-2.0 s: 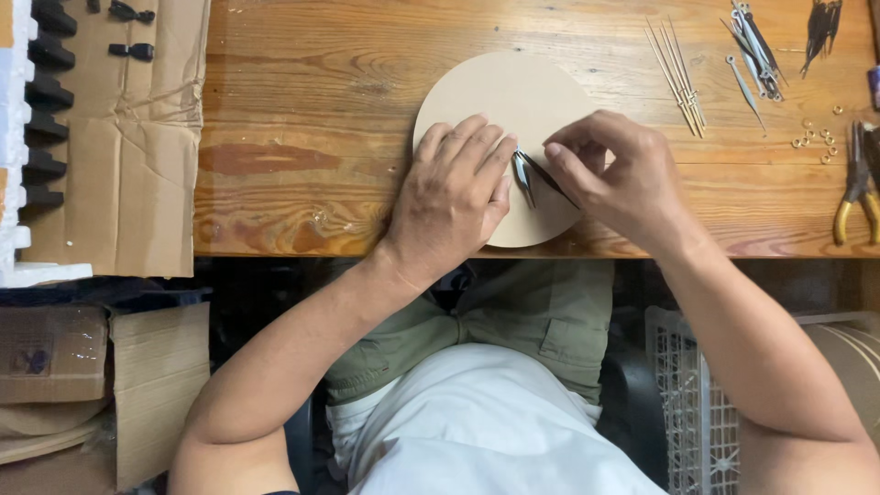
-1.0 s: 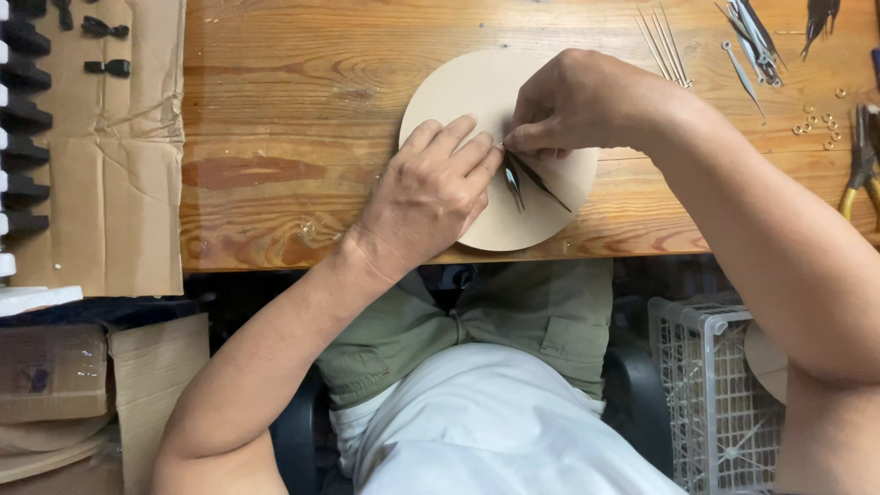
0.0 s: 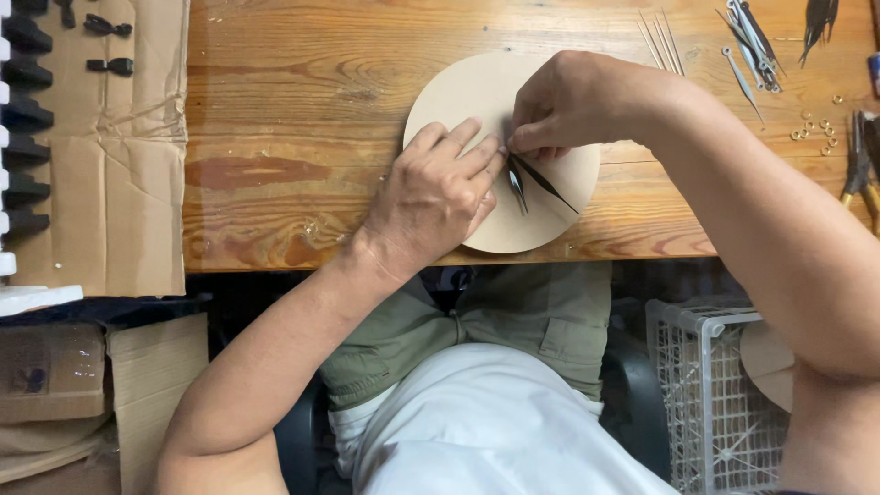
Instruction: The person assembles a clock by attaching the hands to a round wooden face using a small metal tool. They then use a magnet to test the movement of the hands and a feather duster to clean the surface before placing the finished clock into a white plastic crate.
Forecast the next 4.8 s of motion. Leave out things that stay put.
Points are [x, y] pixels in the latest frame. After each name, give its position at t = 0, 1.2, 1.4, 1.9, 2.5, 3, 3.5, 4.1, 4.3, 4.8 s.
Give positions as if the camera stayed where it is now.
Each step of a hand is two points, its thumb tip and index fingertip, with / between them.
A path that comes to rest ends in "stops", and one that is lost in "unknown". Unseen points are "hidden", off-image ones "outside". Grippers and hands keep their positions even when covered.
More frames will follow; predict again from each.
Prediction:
long black minute hand: [542, 182] [538, 174] [538, 170] [538, 162] [538, 163] [540, 159] stops
short black hour hand: [517, 183] [523, 180] [522, 179] [525, 171] [526, 174] [530, 171] [532, 169] [531, 167] [527, 166] [522, 168]
left hand: [488, 182]/[498, 154] [524, 264]/[481, 164] [536, 262]/[478, 171] [548, 265]/[481, 183] [514, 175]/[517, 137] [519, 170]/[515, 155] [520, 160]/[513, 158] [516, 158]/[510, 155] [510, 158]/[515, 142] [487, 160]/[496, 146]
right hand: [520, 144]/[527, 156] [568, 197]/[573, 190] [570, 190]/[574, 187] [572, 178]/[582, 174] [566, 173]/[571, 160] [566, 167]/[578, 166] [572, 159]/[583, 160] stops

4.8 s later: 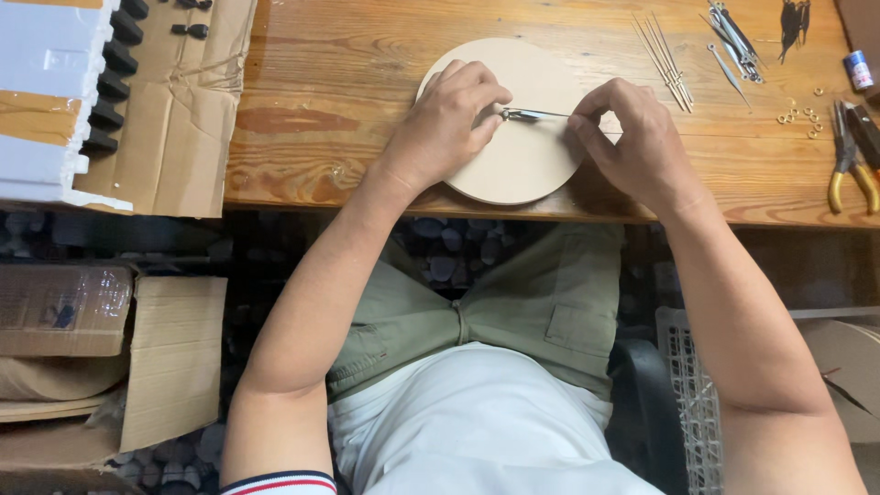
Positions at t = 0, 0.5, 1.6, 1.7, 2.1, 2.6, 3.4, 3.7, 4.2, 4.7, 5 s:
left hand: [498, 119]/[506, 105] [501, 115]/[501, 115] [500, 117]/[499, 113] [498, 121]/[499, 110] [493, 122]/[495, 118] [469, 112]/[481, 133] [470, 114]/[481, 137] [467, 115]/[481, 137] [466, 121]/[478, 135] [468, 127]/[474, 136] [475, 120]/[484, 135]
right hand: [576, 119]/[585, 119] [573, 126]/[580, 121] [516, 111]/[520, 111] [516, 109]/[520, 111] [515, 109]/[517, 109] [519, 113]/[519, 114] [520, 112]/[528, 115] [521, 111]/[527, 110] [518, 112]/[525, 107] stops

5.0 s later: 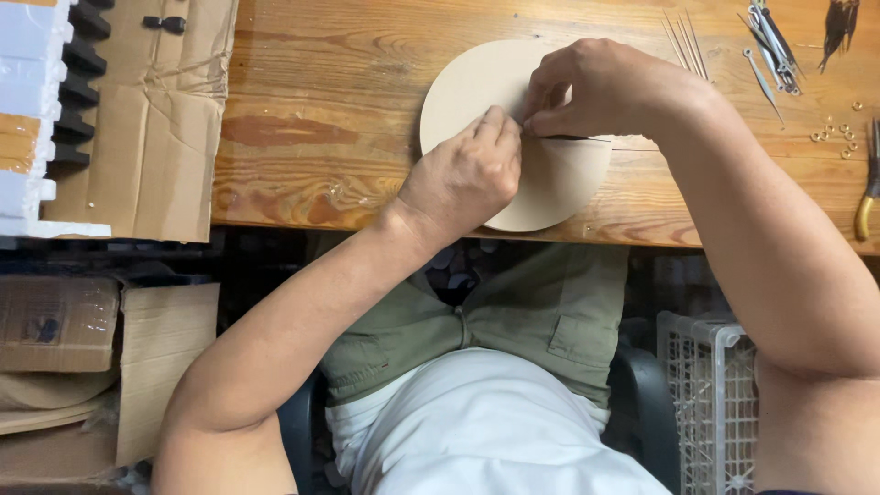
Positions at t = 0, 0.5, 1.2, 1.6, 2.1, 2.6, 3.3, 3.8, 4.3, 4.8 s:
left hand: [490, 138]/[499, 152] [487, 134]/[497, 151] [496, 139]/[502, 148] [494, 134]/[501, 155] [494, 136]/[499, 158] [491, 137]/[496, 162] [498, 121]/[499, 148] [525, 155]/[527, 119] [531, 140]/[526, 134] [535, 138]/[530, 135]
right hand: [538, 124]/[536, 121] [538, 128]/[535, 126] [542, 129]/[535, 130] [539, 131]/[536, 131] [538, 124]/[535, 127] [534, 121]/[538, 129] [556, 132]/[537, 128] [588, 168]/[587, 137] [590, 153]/[596, 144] [596, 146]/[600, 143]

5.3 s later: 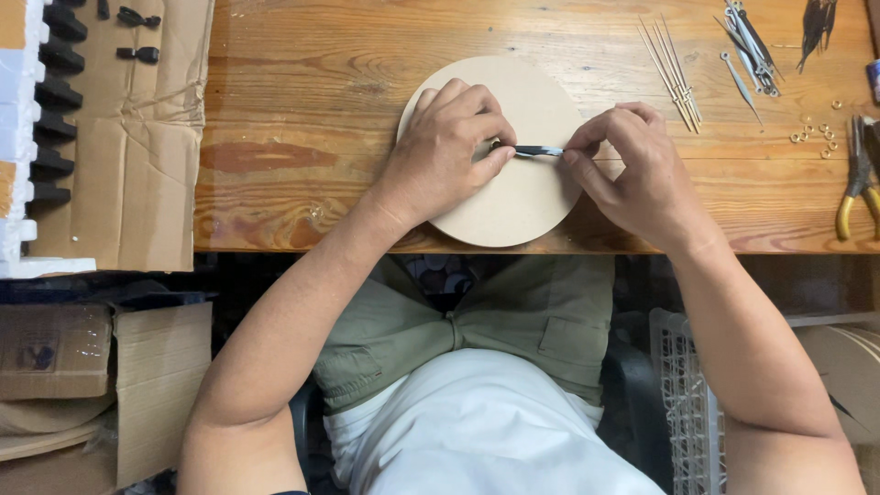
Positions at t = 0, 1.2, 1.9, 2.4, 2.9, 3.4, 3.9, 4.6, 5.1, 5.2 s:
round wooden clock face: [492, 150] [498, 145] [509, 133] [509, 137] stops
long black minute hand: [540, 150] [543, 129] [553, 105] [553, 107] [551, 109] [551, 106] [552, 108] [558, 111] stops
short black hour hand: [527, 153] [529, 137] [537, 120] stops
left hand: [511, 152]/[506, 151] [456, 222]/[435, 93] [462, 192]/[415, 44] [463, 203]/[417, 56] [461, 204]/[416, 59] stops
right hand: [570, 155]/[578, 151] [565, 138]/[564, 129] [587, 107]/[582, 103] [583, 113]/[577, 103] [578, 113]/[573, 108] [586, 106]/[583, 102] [587, 111]/[586, 104] [626, 109]/[616, 97] [597, 121]/[607, 125] [597, 122]/[603, 125]

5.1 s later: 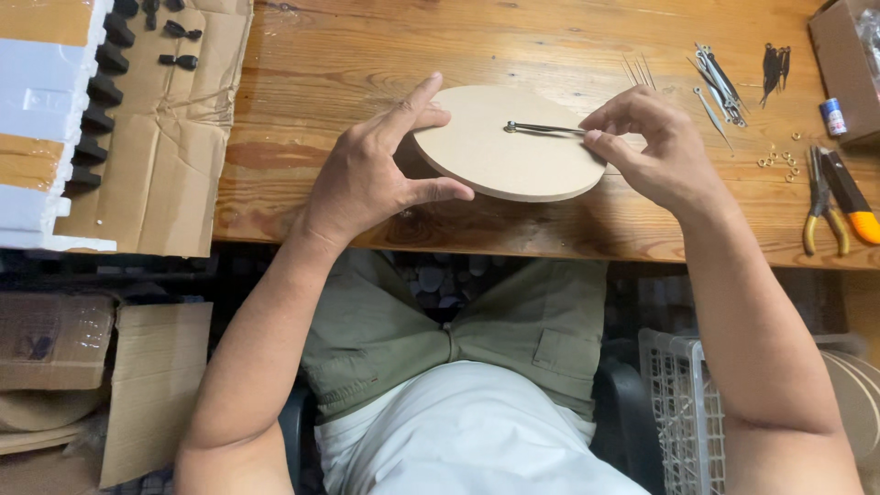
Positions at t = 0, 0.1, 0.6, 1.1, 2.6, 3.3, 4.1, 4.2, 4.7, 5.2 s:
round wooden clock face: [510, 142] [510, 142] [509, 142] [508, 143] [510, 142] [508, 166] [499, 161] stops
long black minute hand: [551, 128] [551, 128] [549, 126] [550, 121] [553, 127] [547, 151] [560, 148] stops
short black hour hand: [535, 131] [535, 131] [533, 130] [532, 129] [533, 130] [536, 161] [543, 152] [542, 153] hidden hidden
left hand: [469, 203]/[437, 74] [469, 202]/[436, 74] [468, 204]/[437, 77] [466, 207]/[434, 79] [467, 202]/[431, 75] [470, 245]/[455, 145] [576, 167]/[573, 137] [575, 162]/[570, 142] [576, 158]/[571, 153] [579, 160]/[574, 155]
right hand: [588, 135]/[596, 139] [588, 136]/[593, 139] [586, 126]/[599, 131] [592, 113]/[601, 120] [617, 149]/[605, 134] [600, 164]/[597, 145] [593, 144]/[593, 132] stops

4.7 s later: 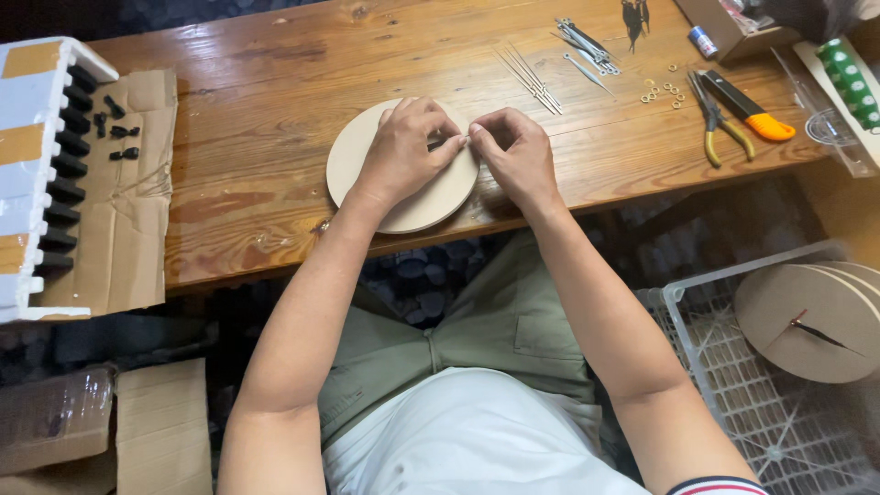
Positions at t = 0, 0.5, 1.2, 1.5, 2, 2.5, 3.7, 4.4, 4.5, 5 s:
thin red second hand: hidden hidden hidden hidden hidden [552, 46] [425, 121] [409, 109] [413, 107] [422, 149]
left hand: [462, 141]/[458, 139] [463, 142]/[458, 139] [327, 151]/[321, 141] [328, 156]/[328, 154] [329, 157]/[326, 154] [323, 156]/[318, 148] [432, 170]/[427, 152] [400, 163]/[395, 123] [391, 152]/[392, 117] [380, 154]/[395, 134]
right hand: [472, 127]/[473, 121] [475, 126]/[473, 121] [562, 74]/[557, 74] [549, 75]/[555, 78] [550, 76]/[557, 82] [563, 54]/[564, 67] [450, 155]/[443, 158] [436, 143]/[421, 116] [417, 141]/[401, 130] [404, 151]/[398, 154]

